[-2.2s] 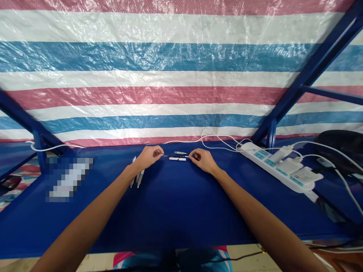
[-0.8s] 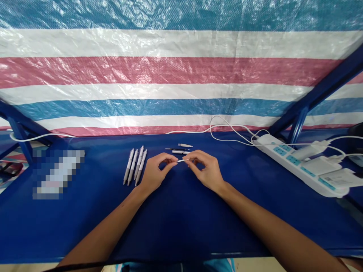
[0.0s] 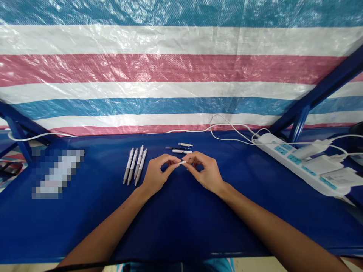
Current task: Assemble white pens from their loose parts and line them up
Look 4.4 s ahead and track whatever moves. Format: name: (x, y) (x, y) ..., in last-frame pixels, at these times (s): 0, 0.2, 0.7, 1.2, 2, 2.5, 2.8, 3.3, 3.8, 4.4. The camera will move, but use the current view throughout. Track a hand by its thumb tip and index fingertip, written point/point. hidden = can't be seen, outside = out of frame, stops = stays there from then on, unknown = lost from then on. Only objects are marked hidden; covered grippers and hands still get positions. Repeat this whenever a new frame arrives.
white pen barrel: (178, 151) (178, 151) (178, 151) (178, 151) (176, 163) (177, 159) stops
small white pen plunger: (183, 162) (182, 163) (184, 165) (183, 163) (183, 169) (187, 156) stops
left hand: (179, 162)/(181, 164) (180, 162)/(180, 163) (182, 163)/(178, 165) (172, 158)/(176, 159) (176, 165)/(181, 164) (168, 159)/(176, 160) stops
right hand: (183, 163)/(182, 162) (182, 164)/(181, 164) (181, 166)/(179, 168) (186, 163)/(184, 164) (183, 170)/(182, 172) (187, 158)/(188, 160) (183, 161)/(184, 163) stops

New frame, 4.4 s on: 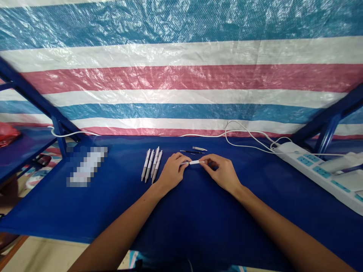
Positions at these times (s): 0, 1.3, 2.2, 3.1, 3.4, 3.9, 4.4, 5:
white pen barrel: (193, 162) (193, 164) (192, 159) (183, 153) (184, 154) (185, 154) (186, 153) (182, 152)
dark ink refill: (191, 152) (191, 152) (191, 152) (192, 152) (193, 155) (196, 158) (198, 155) (197, 153)
left hand: (185, 163)/(192, 163) (186, 164)/(192, 164) (185, 161)/(190, 162) (182, 157)/(185, 154) (183, 158)/(186, 155) (184, 159)/(187, 155) (184, 158)/(187, 155) (179, 153)/(184, 151)
right hand: (200, 162)/(198, 163) (200, 162)/(197, 163) (204, 158)/(200, 158) (198, 164)/(192, 153) (200, 162)/(193, 155) (203, 161)/(198, 161) (205, 159)/(199, 158) (207, 157)/(202, 156)

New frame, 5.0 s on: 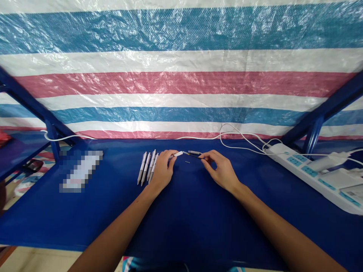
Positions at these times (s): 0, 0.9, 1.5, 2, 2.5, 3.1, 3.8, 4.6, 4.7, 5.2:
white pen barrel: (178, 154) (184, 162) (186, 164) (185, 165) (182, 160) stops
dark ink refill: (193, 155) (192, 163) (192, 164) (192, 165) (187, 154) (180, 149) (188, 153) (192, 157) stops
small metal spring: (187, 162) (187, 162) (187, 162) (187, 162) (187, 162) hidden hidden (205, 155) stops
left hand: (175, 156)/(180, 154) (181, 161)/(188, 161) (183, 163)/(188, 164) (183, 164)/(188, 166) (182, 160)/(184, 164) (181, 158)/(183, 159) (182, 161)/(185, 161) stops
right hand: (202, 159)/(198, 159) (197, 163)/(192, 163) (198, 164)/(191, 165) (196, 164)/(191, 165) (196, 164)/(191, 156) (190, 174)/(182, 165) (196, 167)/(190, 166) (206, 154)/(206, 156) stops

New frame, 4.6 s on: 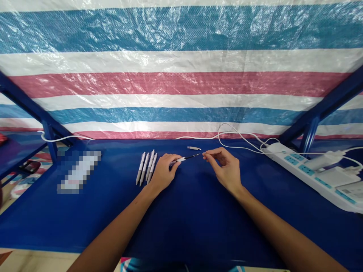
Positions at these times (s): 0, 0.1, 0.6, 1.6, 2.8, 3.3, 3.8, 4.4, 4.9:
dark ink refill: (190, 157) (190, 157) (190, 158) (190, 162) (184, 152) (185, 152) (188, 155) stops
grey pen grip with tip: (194, 148) (194, 148) (194, 148) (194, 148) (195, 148) (196, 151) (196, 157) (199, 163) (208, 156)
small metal spring: (204, 155) (203, 155) (201, 156) (197, 162) (188, 145) (190, 146) (194, 150) (194, 151) (194, 154)
right hand: (204, 154)/(204, 156) (204, 154)/(204, 156) (203, 156)/(203, 156) (196, 159)/(198, 164) (192, 160)/(190, 148) (195, 160)/(190, 155) (199, 163)/(192, 156) (197, 162)/(193, 164) (205, 156)/(198, 153)

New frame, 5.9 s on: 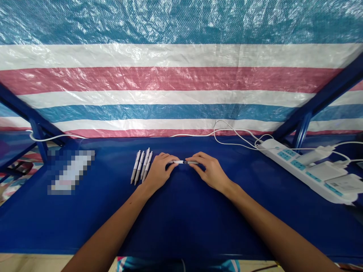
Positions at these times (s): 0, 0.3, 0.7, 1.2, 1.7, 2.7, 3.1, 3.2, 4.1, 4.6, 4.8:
right hand: (190, 163)/(183, 162) (189, 164)/(182, 163) (189, 164)/(183, 164) (189, 164)/(185, 164) (189, 165)/(185, 166) (191, 161)/(189, 162) (191, 158)/(195, 170) (191, 159)/(193, 169) (190, 160)/(195, 171) (192, 162)/(191, 163) (191, 162)/(193, 167)

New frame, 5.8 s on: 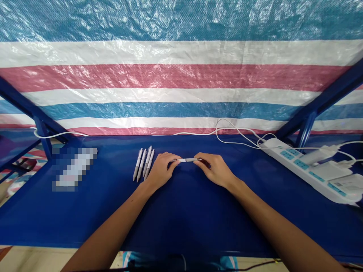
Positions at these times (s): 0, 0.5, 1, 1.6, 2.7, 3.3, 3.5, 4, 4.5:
right hand: (193, 160)/(193, 165) (192, 159)/(195, 167) (192, 161)/(192, 166) (192, 162)/(191, 164) (191, 163)/(193, 169) (192, 160)/(191, 165) (192, 159)/(192, 164) (192, 160)/(198, 171) (194, 160)/(194, 165)

